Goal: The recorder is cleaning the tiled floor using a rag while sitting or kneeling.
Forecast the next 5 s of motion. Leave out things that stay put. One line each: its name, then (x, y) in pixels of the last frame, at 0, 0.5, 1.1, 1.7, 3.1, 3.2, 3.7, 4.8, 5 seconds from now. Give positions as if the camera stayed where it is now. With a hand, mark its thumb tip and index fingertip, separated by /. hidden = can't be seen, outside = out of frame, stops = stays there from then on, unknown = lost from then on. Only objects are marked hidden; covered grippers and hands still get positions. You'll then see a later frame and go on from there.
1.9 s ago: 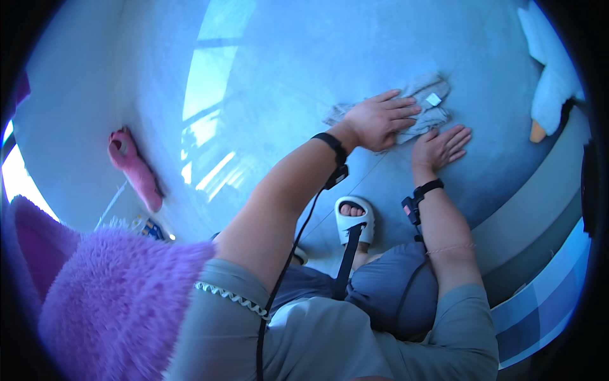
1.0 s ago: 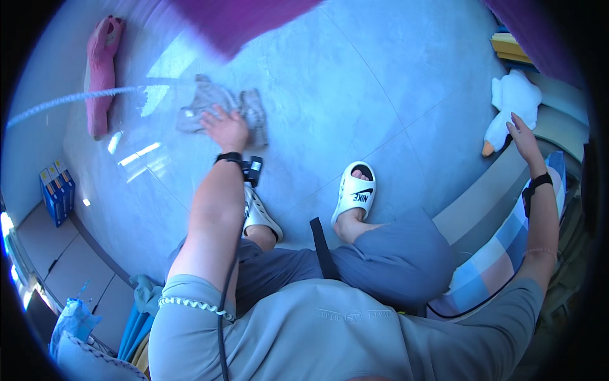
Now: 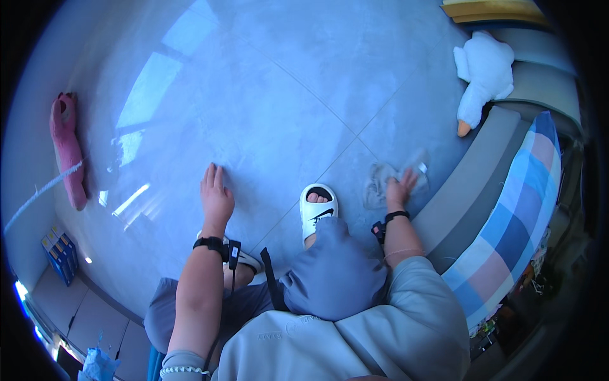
gray cleaning rag: (394, 182) (284, 97) (283, 70) (340, 89) (213, 154) (276, 123) (392, 186) (341, 150) (379, 160)
left hand: (227, 184)/(223, 163) (228, 201)/(218, 179) (220, 227)/(205, 220) (186, 243)/(155, 234) (188, 292)/(176, 279) (186, 289)/(175, 274) (208, 250)/(196, 238) (254, 269)/(254, 259) (261, 271)/(263, 263)
right hand: (395, 175)/(413, 165) (266, 123)/(259, 102) (275, 76)/(272, 56) (312, 78)/(328, 65) (194, 161)/(190, 138) (251, 119)/(259, 93) (392, 180)/(409, 174) (347, 152)/(343, 136) (377, 152)/(377, 139)

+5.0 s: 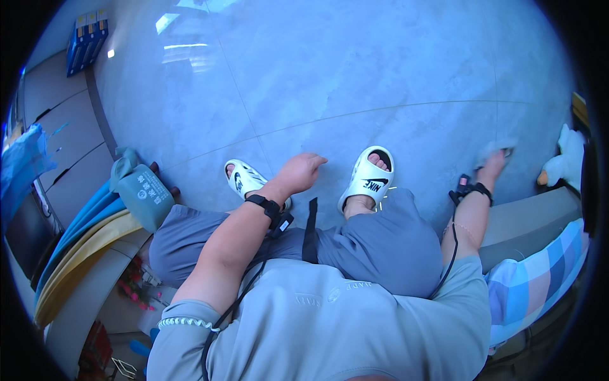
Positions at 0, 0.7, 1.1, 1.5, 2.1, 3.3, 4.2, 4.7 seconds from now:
gray cleaning rag: (496, 154) (270, 95) (485, 93) (438, 20) (203, 102) (259, 71) (187, 149) (250, 21)
left hand: (320, 164)/(328, 158) (301, 172)/(308, 164) (323, 161)/(329, 155) (316, 140)/(324, 133) (201, 116)/(204, 100) (258, 89)/(250, 65) (180, 135)/(173, 142) (263, 30)/(264, 12)
right hand: (501, 146)/(505, 138) (281, 94)/(265, 82) (499, 98)/(500, 89) (431, 25)/(443, 9) (303, 71)/(292, 47) (354, 90)/(347, 54) (331, 94)/(325, 60) (306, 94)/(310, 62)

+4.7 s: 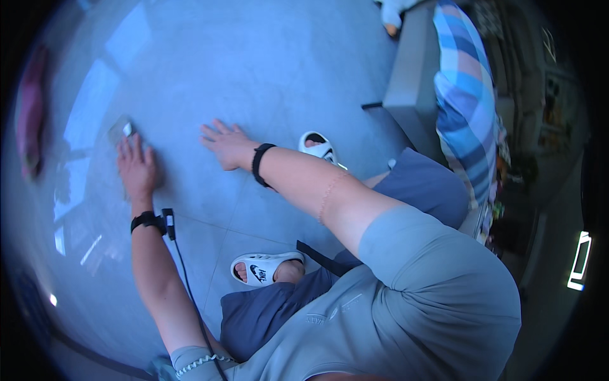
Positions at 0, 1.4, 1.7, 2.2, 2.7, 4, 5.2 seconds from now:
gray cleaning rag: (128, 152) (144, 172) (229, 172) (135, 230) (174, 200) (172, 273) (104, 360)
left hand: (148, 147)/(135, 132) (162, 170)/(141, 154) (241, 188)/(240, 162) (125, 276)/(117, 279) (206, 199)/(185, 184) (182, 322)/(169, 324) outside
right hand: (227, 158)/(205, 135) (273, 147)/(256, 107) (266, 151)/(246, 110) (268, 150)/(247, 109) (273, 145)/(254, 102) (199, 268)/(173, 266) (85, 298)/(78, 325)

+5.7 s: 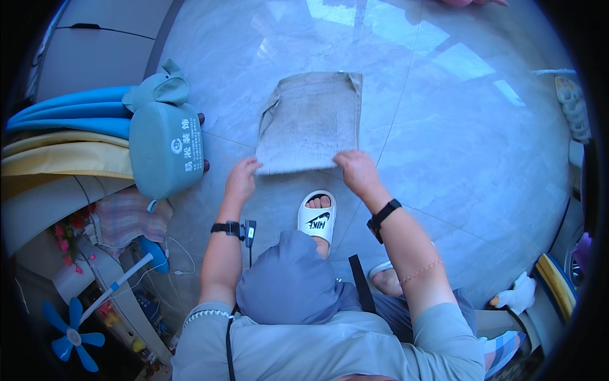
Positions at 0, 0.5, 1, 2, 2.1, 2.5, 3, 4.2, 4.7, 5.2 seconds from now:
gray cleaning rag: (310, 122) (308, 110) (234, 125) (338, 31) (275, 35) (276, 17) (400, 95) (371, 112) (350, 98) (223, 114)
left hand: (250, 171)/(260, 162) (305, 113)/(280, 94) (229, 112)/(208, 108) (343, 22)/(335, 7) (274, 16)/(258, 11) outside (400, 108)/(418, 102) (379, 121)/(392, 107) (357, 89)/(364, 72) (221, 98)/(207, 94)
right hand: (344, 161)/(336, 157) (381, 108)/(391, 93) (415, 112)/(438, 119) (418, 126)/(442, 130) (415, 124)/(440, 127) (415, 121)/(441, 126) (412, 120)/(436, 124) (441, 200)/(445, 178) (442, 200)/(445, 175) (434, 202)/(442, 174)

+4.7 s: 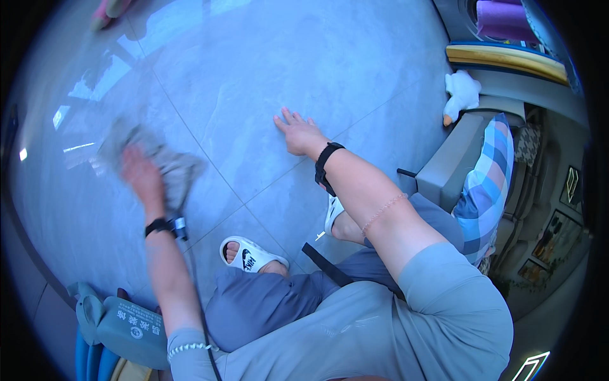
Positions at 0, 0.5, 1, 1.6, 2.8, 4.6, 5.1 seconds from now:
gray cleaning rag: (152, 167) (123, 273) (152, 114) (235, 122) (430, 112) (406, 149) (307, 103)
left hand: (147, 157)/(135, 141) (109, 269)/(102, 277) (157, 106)/(148, 90) (241, 124)/(237, 112) (362, 144)/(359, 135) (290, 183)/(278, 154) (284, 173)/(271, 149)
right hand: (295, 138)/(276, 115) (291, 146)/(272, 119) (290, 148)/(273, 119) (261, 151)/(248, 130) (446, 112)/(434, 100) (408, 139)/(415, 149) (312, 120)/(310, 101)

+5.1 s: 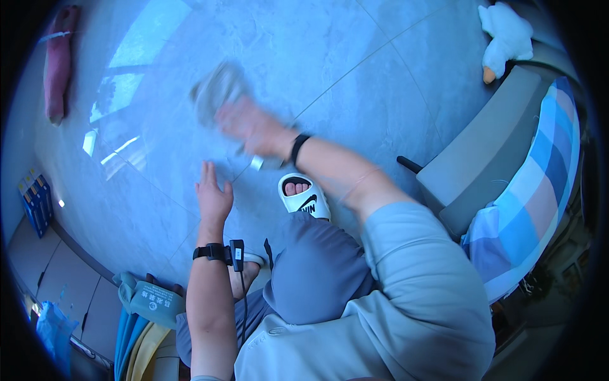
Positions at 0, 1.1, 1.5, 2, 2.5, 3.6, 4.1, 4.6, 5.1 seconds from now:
gray cleaning rag: (233, 107) (317, 50) (187, 208) (436, 64) (402, 30) (425, 66) (248, 49) (200, 214) (361, 48)
left hand: (229, 186)/(215, 163) (214, 220)/(194, 217) (225, 234)/(203, 229) (230, 217)/(211, 204) (229, 231)/(211, 221) (238, 220)/(220, 209) (237, 234)/(221, 221) (237, 244)/(218, 238) (232, 225)/(213, 215)
right hand: (248, 122)/(234, 105) (303, 82)/(296, 56) (195, 205)/(186, 208) (392, 65)/(411, 56) (372, 29)/(392, 18) (393, 71)/(406, 53) (246, 80)/(241, 52) (214, 198)/(209, 208) (377, 58)/(365, 49)

